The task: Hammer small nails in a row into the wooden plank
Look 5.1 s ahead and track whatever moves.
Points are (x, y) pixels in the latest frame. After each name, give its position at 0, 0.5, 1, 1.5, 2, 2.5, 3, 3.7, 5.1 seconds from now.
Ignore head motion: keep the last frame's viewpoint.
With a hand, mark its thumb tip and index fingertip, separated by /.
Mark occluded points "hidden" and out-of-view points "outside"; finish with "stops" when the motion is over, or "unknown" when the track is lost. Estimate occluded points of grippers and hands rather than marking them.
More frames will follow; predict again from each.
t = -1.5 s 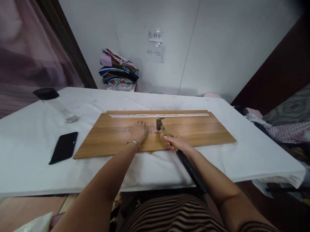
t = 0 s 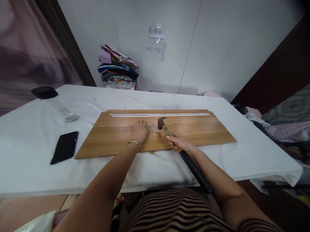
claw hammer with black and yellow handle: (179, 150) (181, 151) (181, 153) (180, 153) (183, 151) (185, 148) (180, 152) (179, 153) (177, 152)
right hand: (163, 138)/(168, 139) (166, 138)/(172, 140) (167, 139)/(174, 143) (166, 139)/(172, 144) (168, 137)/(173, 142) (171, 135)/(175, 139) (166, 139)/(172, 142) (165, 139)/(171, 141) (162, 138)/(170, 142)

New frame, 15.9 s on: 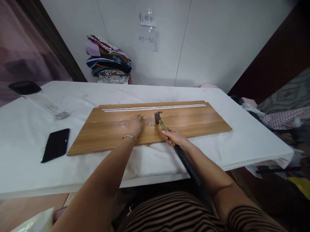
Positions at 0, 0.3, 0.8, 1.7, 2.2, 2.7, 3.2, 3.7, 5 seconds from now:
claw hammer with black and yellow handle: (173, 144) (173, 144) (174, 144) (174, 145) (173, 145) (179, 145) (186, 138) stops
small metal nail: hidden hidden hidden hidden hidden hidden hidden (146, 121) (158, 125)
left hand: (140, 121)/(143, 119) (140, 122)/(143, 119) (140, 122)/(143, 119) (132, 119)/(133, 117) (124, 123)/(124, 123) unknown
right hand: (158, 131)/(165, 134) (159, 131)/(165, 134) (159, 131)/(165, 134) (159, 132)/(167, 135) (158, 132)/(165, 134) (166, 131)/(169, 131) (176, 126)/(176, 125) (180, 121)/(179, 122) (180, 121)/(179, 123)

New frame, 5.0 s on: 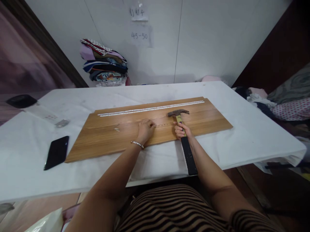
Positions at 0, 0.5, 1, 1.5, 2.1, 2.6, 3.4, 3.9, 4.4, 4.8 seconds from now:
claw hammer with black and yellow handle: (184, 137) (183, 137) (178, 140) (174, 147) (172, 145) (172, 147) (172, 144) (171, 142) (138, 144) (136, 151)
left hand: (154, 125)/(155, 127) (151, 125)/(151, 123) (136, 125)/(137, 125) (137, 125)/(137, 126) (137, 125)/(137, 125) (137, 125)/(137, 125) (137, 125)/(137, 126) (139, 123)/(142, 126) (146, 116)/(147, 123) (149, 122)/(150, 130)
right hand: (176, 121)/(174, 123) (174, 122)/(173, 124) (166, 132)/(167, 128) (159, 136)/(162, 135) (157, 131)/(164, 134) (156, 132)/(163, 135) (156, 131)/(163, 135) (156, 128)/(160, 131) (156, 132)/(154, 132) (185, 115)/(186, 112)

